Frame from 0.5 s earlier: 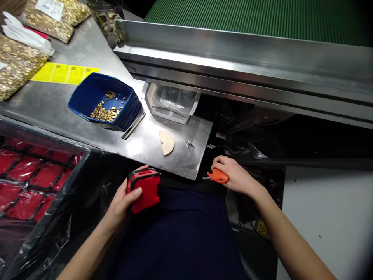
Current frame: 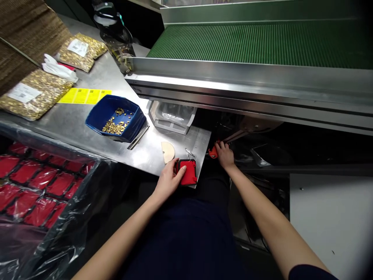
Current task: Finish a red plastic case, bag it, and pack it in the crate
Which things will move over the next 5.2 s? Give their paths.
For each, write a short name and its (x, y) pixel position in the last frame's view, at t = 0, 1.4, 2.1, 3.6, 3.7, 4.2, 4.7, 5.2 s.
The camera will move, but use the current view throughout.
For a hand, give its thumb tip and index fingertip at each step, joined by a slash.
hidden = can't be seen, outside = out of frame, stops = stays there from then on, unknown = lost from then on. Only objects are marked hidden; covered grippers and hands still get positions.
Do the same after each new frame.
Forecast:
orange-handled cutting tool: (213, 152) (221, 151) stops
small clear plastic bag: hidden hidden hidden (190, 171) (191, 168) (191, 186) (167, 199) (191, 188)
left hand: (187, 167)/(182, 158) (153, 180)/(150, 184) (181, 104)/(177, 103) (179, 165)/(178, 168) (189, 169)/(188, 163) (186, 178)/(181, 181) (162, 195)/(153, 203) (185, 174)/(185, 179)
right hand: (220, 148)/(216, 143) (222, 167)/(222, 164) (213, 188)/(209, 188) (198, 177)/(199, 176) (198, 176)/(199, 174) (200, 176)/(199, 175) (193, 176)/(197, 172) (196, 179)/(202, 169)

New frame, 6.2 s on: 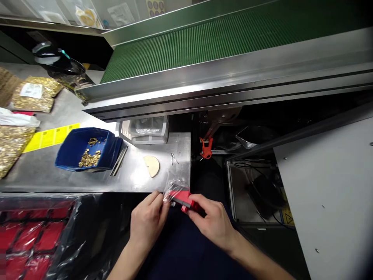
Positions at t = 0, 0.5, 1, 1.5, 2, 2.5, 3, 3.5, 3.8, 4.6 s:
red plastic case with black trim: (184, 200) (180, 198) (193, 181) (181, 190) (185, 194) (171, 199) (168, 214) (168, 217) (173, 214) (167, 210)
small clear plastic bag: (174, 192) (172, 192) (180, 177) (172, 183) (172, 189) (167, 206) (166, 221) (170, 220) (172, 217) (169, 210)
left hand: (167, 198)/(163, 211) (164, 197)/(164, 191) (175, 190)/(176, 190) (177, 197)/(179, 204) (184, 201)/(185, 207) (162, 195)/(162, 176) (159, 203)/(163, 193) (164, 204)/(164, 197) (169, 198)/(171, 194) (148, 213)/(159, 220)
right hand: (189, 212)/(186, 204) (182, 208)/(179, 199) (200, 184)/(201, 176) (188, 200)/(186, 191) (189, 201)/(180, 196) (184, 214)/(178, 196) (183, 214)/(186, 213) (184, 205)/(185, 211) (184, 200)/(184, 204) (196, 218)/(181, 222)

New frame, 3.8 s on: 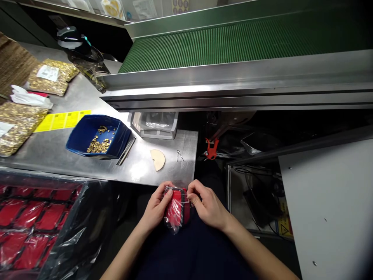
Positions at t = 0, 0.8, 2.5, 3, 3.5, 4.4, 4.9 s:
red plastic case with black trim: (178, 207) (177, 200) (61, 234) outside outside outside hidden
small clear plastic bag: (176, 210) (177, 202) (64, 234) outside outside outside hidden
left hand: (174, 191)/(176, 188) (159, 201)/(168, 209) (72, 239)/(65, 205) outside outside outside outside
right hand: (189, 194)/(190, 199) (203, 212)/(189, 214) unknown

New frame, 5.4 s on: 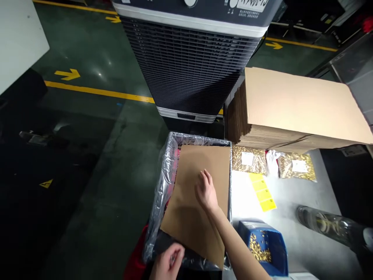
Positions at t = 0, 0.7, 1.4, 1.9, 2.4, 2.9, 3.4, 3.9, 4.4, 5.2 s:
brown cardboard sheet: (198, 200) (198, 186) (196, 184) (196, 183) (198, 187) (197, 186) (197, 183) (197, 190) (194, 192) (194, 183)
left hand: (186, 244)/(188, 242) (196, 214)/(201, 200) (182, 174)/(176, 167) (181, 170)/(176, 167) (185, 172)/(177, 166) (191, 183)/(182, 174) (186, 199)/(184, 189) (175, 189)/(165, 177) (187, 236)/(193, 212) (187, 221)/(193, 200)
right hand: (201, 186)/(201, 174) (204, 184)/(208, 171) (210, 180)/(217, 168) (211, 185)/(216, 176) (204, 152)/(206, 145) (209, 150)/(213, 147) (212, 150)/(217, 152) (221, 146)/(223, 136) (205, 174)/(206, 158) (200, 177)/(198, 158)

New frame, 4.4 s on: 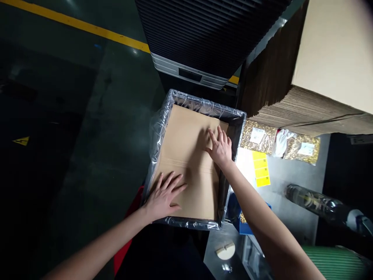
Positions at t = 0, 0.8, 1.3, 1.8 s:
brown cardboard sheet: (191, 165) (190, 155) (192, 151) (198, 154)
left hand: (180, 204)/(188, 184) (179, 189)/(187, 171) (182, 184)/(188, 171) (183, 237)/(183, 234)
right hand: (204, 147)/(208, 129) (197, 149)/(197, 129) (198, 146)/(199, 131) (185, 253)/(184, 258)

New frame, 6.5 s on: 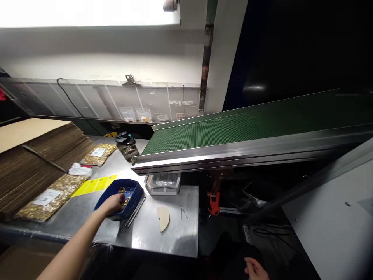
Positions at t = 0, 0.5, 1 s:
left hand: (130, 201)/(124, 204) (125, 196)/(122, 197) (135, 198)/(134, 192)

